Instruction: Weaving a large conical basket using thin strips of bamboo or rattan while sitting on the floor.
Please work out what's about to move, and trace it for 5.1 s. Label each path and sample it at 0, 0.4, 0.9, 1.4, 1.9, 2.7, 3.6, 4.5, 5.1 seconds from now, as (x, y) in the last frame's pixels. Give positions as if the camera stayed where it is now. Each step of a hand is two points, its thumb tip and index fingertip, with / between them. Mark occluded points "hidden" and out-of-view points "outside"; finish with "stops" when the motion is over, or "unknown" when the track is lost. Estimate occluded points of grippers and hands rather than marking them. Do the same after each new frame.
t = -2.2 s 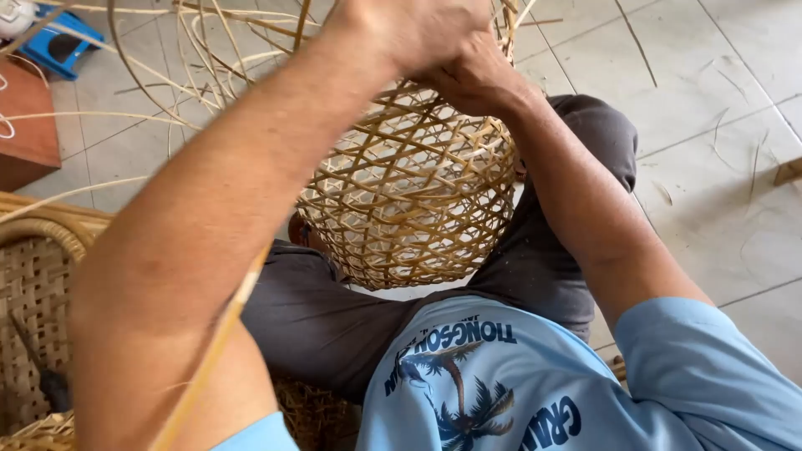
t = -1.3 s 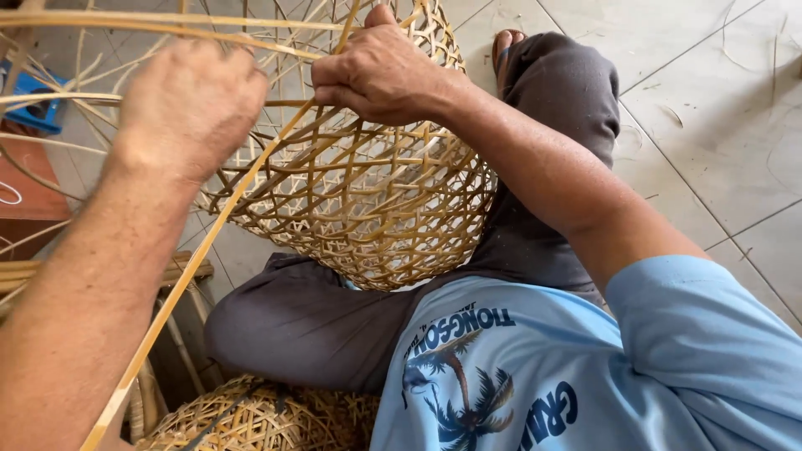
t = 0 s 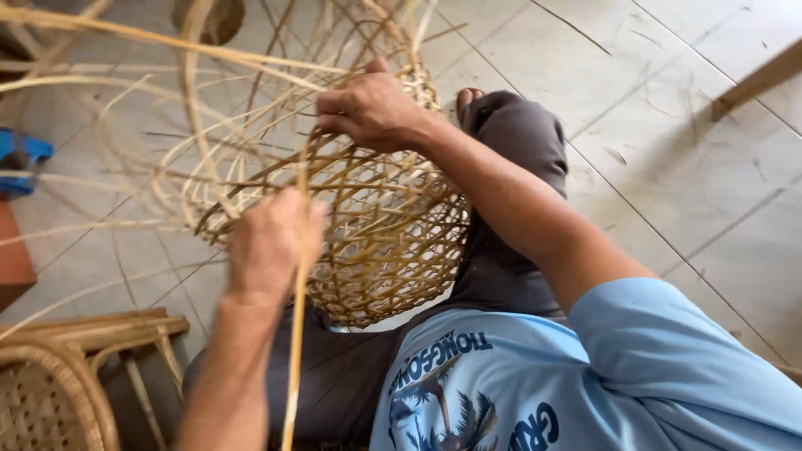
long yellow bamboo strip: (298, 307) (132, 204) (135, 191) (145, 198) (126, 201) (120, 218) (122, 227) (135, 253) (142, 259)
left hand: (318, 207)/(306, 210) (295, 238)/(297, 242) (335, 234)/(332, 200) outside/(12, 370) (269, 135)/(263, 140) (269, 122)/(265, 145) (301, 164)/(264, 138) (294, 175)/(285, 158) (290, 164)/(281, 162)
right hand: (311, 120)/(333, 127) (318, 107)/(342, 121) (328, 94)/(349, 108) (330, 94)/(351, 110) (323, 110)/(348, 125) (316, 159)/(298, 118) (330, 145)/(320, 126) (331, 149)/(317, 129) (328, 151)/(315, 130)

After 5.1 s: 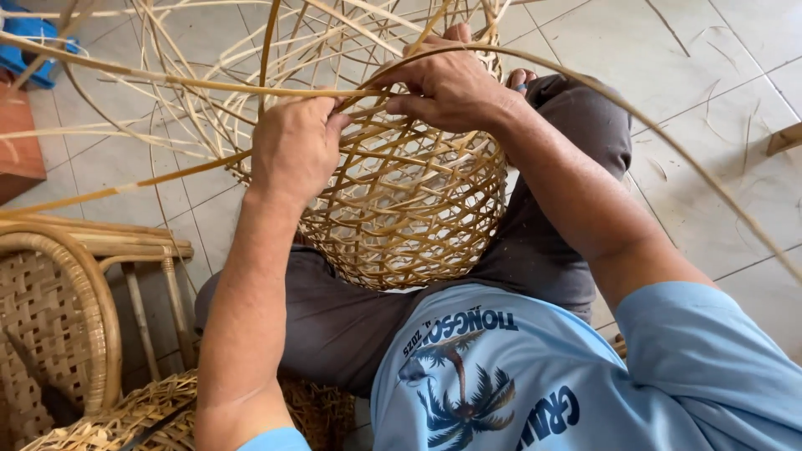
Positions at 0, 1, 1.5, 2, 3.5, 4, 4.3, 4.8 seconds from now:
long yellow bamboo strip: (169, 177) (142, 181) (129, 183) (122, 187) (150, 181) (160, 185) (161, 180) (166, 160)
left hand: (341, 112)/(332, 108) (359, 97)/(336, 116) (366, 87)/(341, 112) (361, 96)/(341, 119) (352, 92)/(331, 122) (350, 117)/(333, 113) (325, 122)/(331, 99) (296, 106)/(301, 123)
right hand: (383, 107)/(373, 83) (423, 103)/(417, 47) unknown

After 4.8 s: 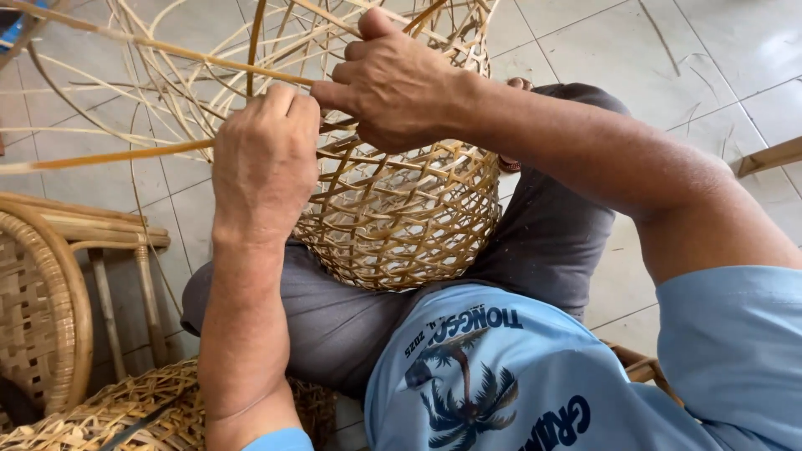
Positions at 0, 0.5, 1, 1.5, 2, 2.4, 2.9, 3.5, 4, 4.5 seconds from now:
long yellow bamboo strip: (157, 152) (156, 147) (180, 171) (171, 142) (172, 171) (145, 166) (145, 175) (131, 163) (124, 167) (158, 260)
left hand: (298, 103)/(303, 120) (335, 113)/(327, 118) (353, 116)/(354, 102) (310, 106)/(328, 70) (313, 120)/(316, 111) (318, 140)/(315, 116) (319, 137)/(308, 140) (313, 134)/(310, 114) (284, 127)/(292, 119) (317, 89)/(318, 86)
right hand: (354, 90)/(341, 101) (385, 101)/(343, 107) (385, 69)/(384, 79) (349, 131)/(357, 93) (354, 136)/(360, 107) (353, 139)/(367, 120) (347, 144)/(368, 127) (334, 119)/(357, 119) (335, 121)/(353, 125) (351, 116)/(363, 118)

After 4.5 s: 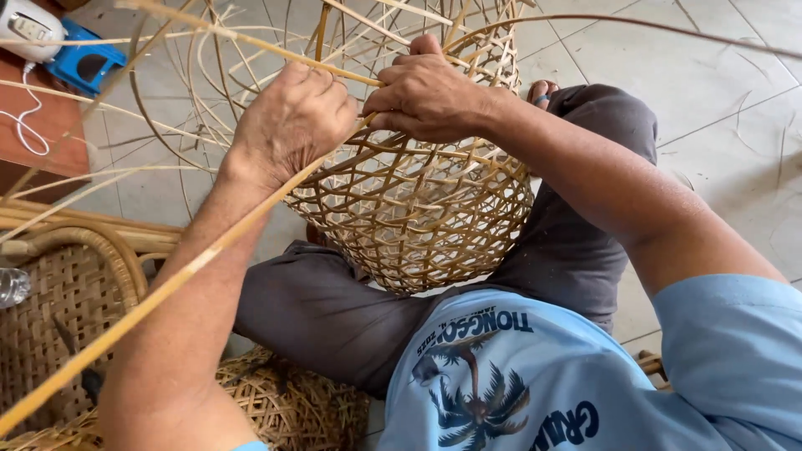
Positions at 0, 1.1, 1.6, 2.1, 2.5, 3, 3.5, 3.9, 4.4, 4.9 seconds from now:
open-weave bamboo basket: (414, 173) (409, 172) (423, 160) (413, 161) (412, 164) (419, 166) (425, 166) (409, 166) (401, 163) (412, 161)
long yellow bamboo strip: (200, 261) (237, 255) (228, 83) (213, 135) (192, 132) (195, 150) (186, 152) (129, 211) (212, 160) (191, 126)
left hand: (336, 100)/(336, 97) (252, 33)/(224, 95) (341, 268)/(291, 269) (150, 80)/(112, 41) (309, 96)/(312, 108) (336, 107)/(330, 104) (360, 89)/(351, 112) (342, 85)/(321, 84) (141, 12)/(106, 56) (363, 123)/(321, 57)
right hand: (367, 123)/(380, 123) (365, 102)/(379, 110) (396, 68)/(411, 87) (376, 78)/(393, 105) (371, 78)/(392, 104) (377, 83)/(385, 104) (381, 87)/(371, 87) (355, 121)/(390, 117) (363, 95)/(401, 106) (388, 62)/(417, 81)

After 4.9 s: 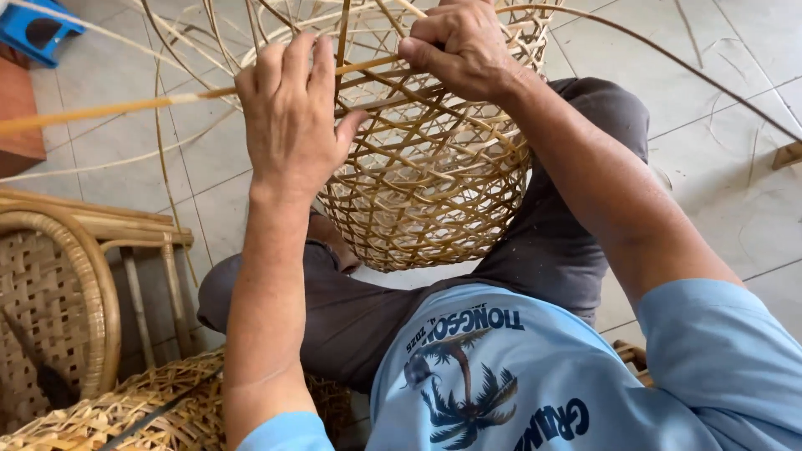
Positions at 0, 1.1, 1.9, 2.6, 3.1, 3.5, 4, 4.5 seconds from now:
open-weave bamboo basket: (414, 150) (398, 156) (416, 155) (414, 156) (415, 152) (415, 155) (408, 157) (393, 157)
long yellow bamboo strip: (182, 99) (170, 111) (190, 134) (192, 140) (204, 145) (197, 119) (187, 136) (159, 151)
left hand: (365, 109)/(326, 34) (338, 99)/(357, 77) (333, 85)/(361, 66) (360, 105)/(377, 62) (363, 107)/(365, 75) (375, 101)/(363, 91) (394, 73)/(368, 93) (390, 74)/(360, 97)
right hand: (395, 45)/(422, 68) (389, 67)/(419, 82) (388, 69)/(418, 83) (393, 65)/(422, 84) (386, 69)/(411, 80) (386, 83)/(423, 90) (394, 95)/(414, 87) (386, 87)/(389, 61)

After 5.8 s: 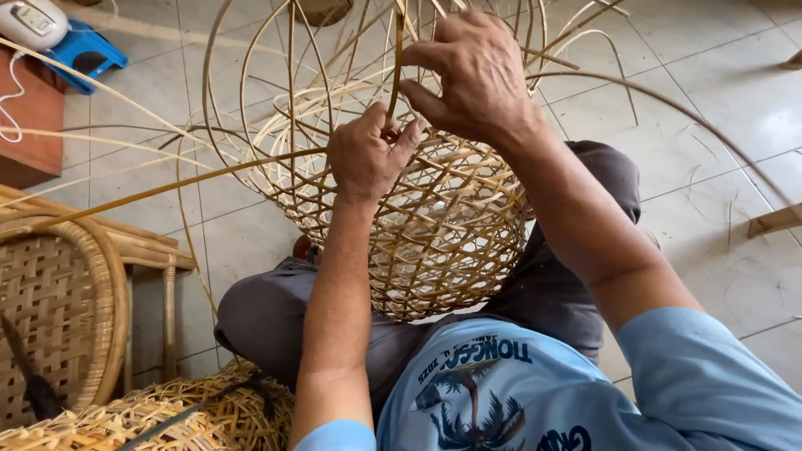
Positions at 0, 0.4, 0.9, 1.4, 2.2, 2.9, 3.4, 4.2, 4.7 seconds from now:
open-weave bamboo basket: (411, 198) (416, 201) (413, 208) (425, 215) (422, 209) (423, 208) (427, 208) stops
long yellow bamboo strip: (182, 183) (181, 184) (176, 197) (162, 193) (196, 182) (224, 186) (228, 183) (231, 188) (240, 199)
left hand: (426, 123)/(394, 135) (424, 126)/(400, 123) (411, 138)/(393, 138) (417, 130)/(396, 144) (420, 129)/(387, 140) (387, 146)/(384, 115) (388, 145)/(390, 129) (388, 146)/(385, 143) (397, 147)/(396, 139)
right hand: (400, 82)/(413, 64) (395, 104)/(388, 79) (363, 121)/(371, 38) (219, 187)/(252, 144) unknown

